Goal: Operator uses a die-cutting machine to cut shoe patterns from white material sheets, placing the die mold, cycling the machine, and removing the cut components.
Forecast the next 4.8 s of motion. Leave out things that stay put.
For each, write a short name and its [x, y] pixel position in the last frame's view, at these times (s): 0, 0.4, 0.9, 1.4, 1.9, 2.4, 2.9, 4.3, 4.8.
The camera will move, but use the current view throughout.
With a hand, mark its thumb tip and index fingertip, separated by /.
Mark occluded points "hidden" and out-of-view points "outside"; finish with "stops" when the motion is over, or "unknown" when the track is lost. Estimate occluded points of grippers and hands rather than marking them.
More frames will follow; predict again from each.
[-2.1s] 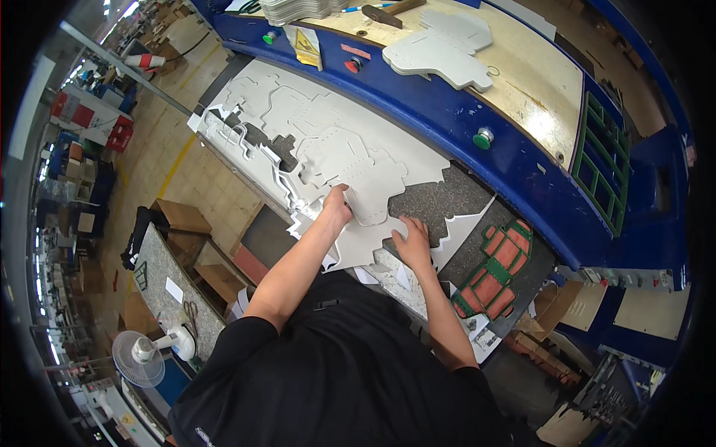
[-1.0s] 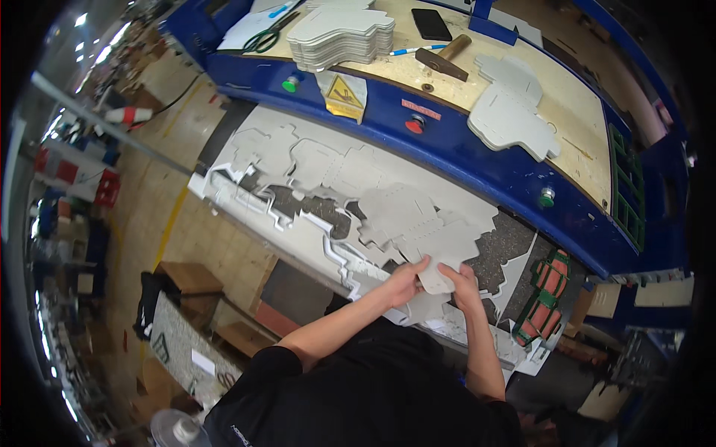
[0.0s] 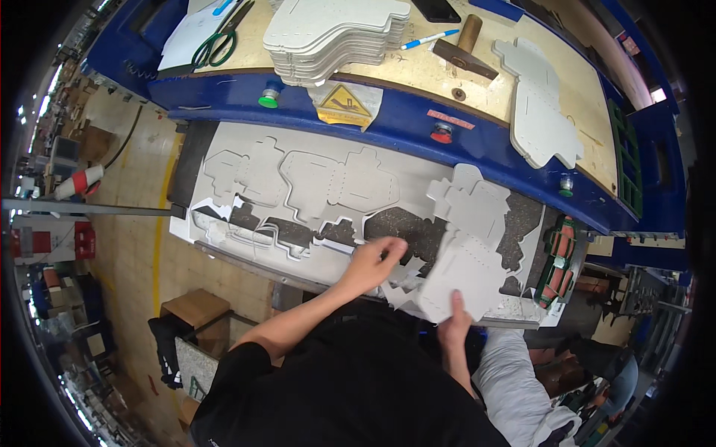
stack of white die-cut pieces: [468, 240] [382, 238] [343, 187] [349, 185] [338, 199] [218, 179] [261, 183] [271, 162] [282, 166]
left hand: [403, 245]/[401, 243] [377, 219]/[373, 222] [337, 169]/[334, 165] [342, 175]/[343, 158] [333, 198]/[328, 177] [220, 193]/[220, 186] [261, 194]/[262, 194] [238, 209]/[234, 201] [211, 165]/[205, 118]
right hand: [451, 293]/[454, 281] [394, 292]/[392, 286] [400, 207]/[391, 208] [387, 200]/[389, 203] [384, 217]/[385, 218] [352, 206]/[357, 190] [288, 174]/[304, 185] [300, 194]/[310, 182] [336, 227]/[358, 201]

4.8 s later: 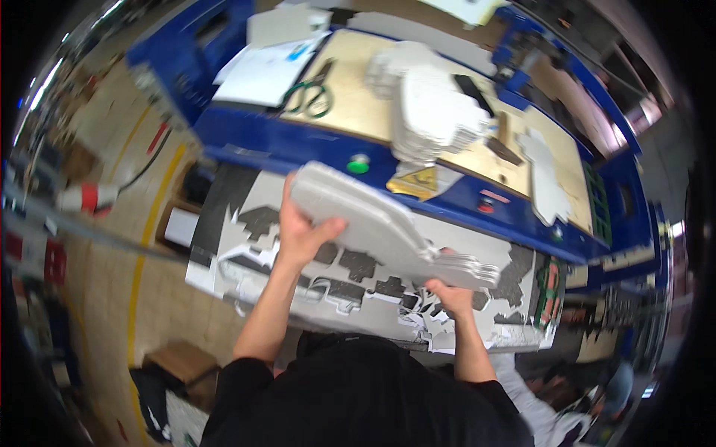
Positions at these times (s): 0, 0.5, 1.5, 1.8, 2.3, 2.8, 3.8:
stack of white die-cut pieces: [386, 229] [469, 226] [549, 179] stops
green and red cutting die: [548, 293] [548, 293] [544, 290] [543, 290] [548, 293] [520, 302] [312, 218]
large white material sheet: [375, 266] [375, 266] [418, 262] [419, 273] [424, 271] [384, 262] [334, 256]
left hand: [341, 220]/[312, 170] [372, 227]/[366, 198] [423, 266]/[405, 258] [420, 284]/[408, 283] [432, 298]/[414, 304] [280, 229]/[249, 213] [251, 240]/[238, 232]
right hand: [424, 281]/[434, 260] [501, 264]/[507, 247] [528, 305]/[553, 296] [532, 298]/[557, 289] [541, 300]/[556, 288] [517, 318]/[531, 280] [315, 241]/[317, 193]

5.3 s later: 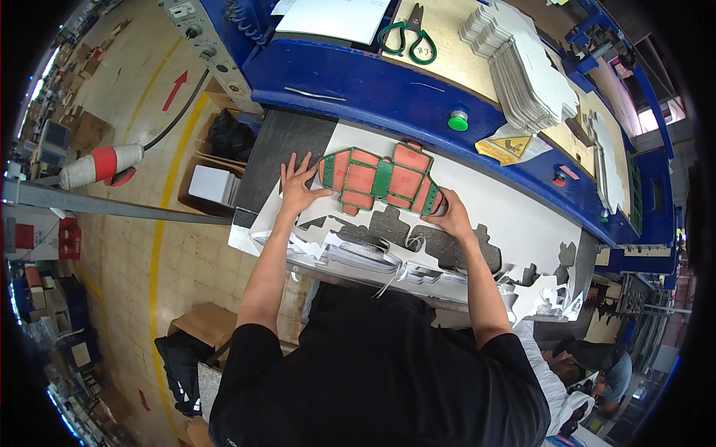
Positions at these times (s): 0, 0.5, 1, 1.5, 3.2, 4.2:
green and red cutting die: [380, 180] [381, 179] [381, 179] [391, 143] [391, 143] [388, 171]
dark sliding cutting table: [420, 229] [420, 229] [420, 229] [415, 209] [420, 196] [418, 239]
left hand: [330, 196]/[321, 163] [331, 195]/[321, 163] [328, 199]/[318, 166] [366, 243]/[358, 238] [375, 219]/[365, 216] [316, 215]/[329, 160]
right hand: [425, 219]/[435, 189] [425, 218]/[436, 188] [425, 220]/[437, 186] [456, 163]/[461, 157] [438, 269]/[445, 246] [355, 202]/[352, 147]

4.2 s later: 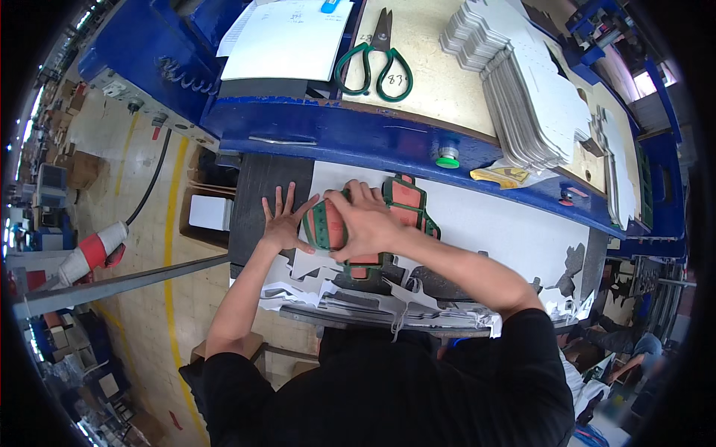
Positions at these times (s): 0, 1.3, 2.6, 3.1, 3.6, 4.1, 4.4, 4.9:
green and red cutting die: [373, 223] [483, 244] [489, 227] [513, 233] stops
dark sliding cutting table: [420, 246] [420, 246] [420, 246] [420, 246] [425, 214] [441, 207] [449, 211] [457, 230]
left hand: [310, 256]/[315, 197] [414, 238]/[420, 207] [415, 213]/[415, 194] [421, 240]/[420, 232] [439, 282]/[436, 277] [450, 266]/[443, 261] [449, 258]/[441, 255] [446, 261]/[438, 260]
right hand: [343, 255]/[333, 195] [504, 269]/[509, 260] [505, 230]/[512, 214] [524, 233]/[534, 217] [628, 224]/[621, 227] [519, 271]/[524, 261] [473, 282]/[484, 265] [471, 282]/[481, 267]

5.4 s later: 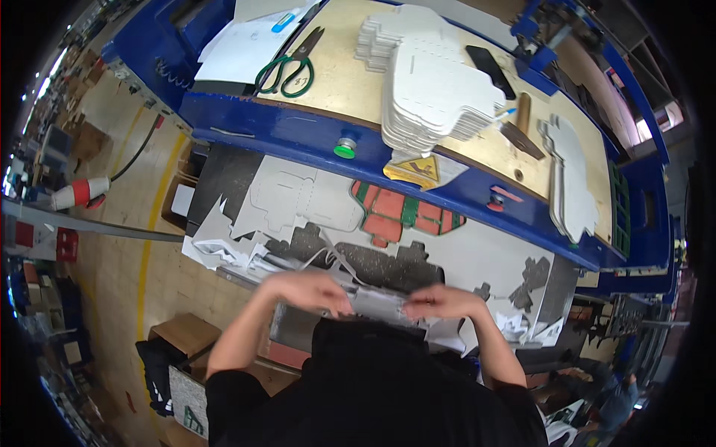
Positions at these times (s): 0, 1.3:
green and red cutting die: [407, 211] [418, 232]
left hand: [347, 303]/[346, 305] [345, 194]/[349, 177]
right hand: [407, 307]/[408, 306] [365, 261]/[386, 223]

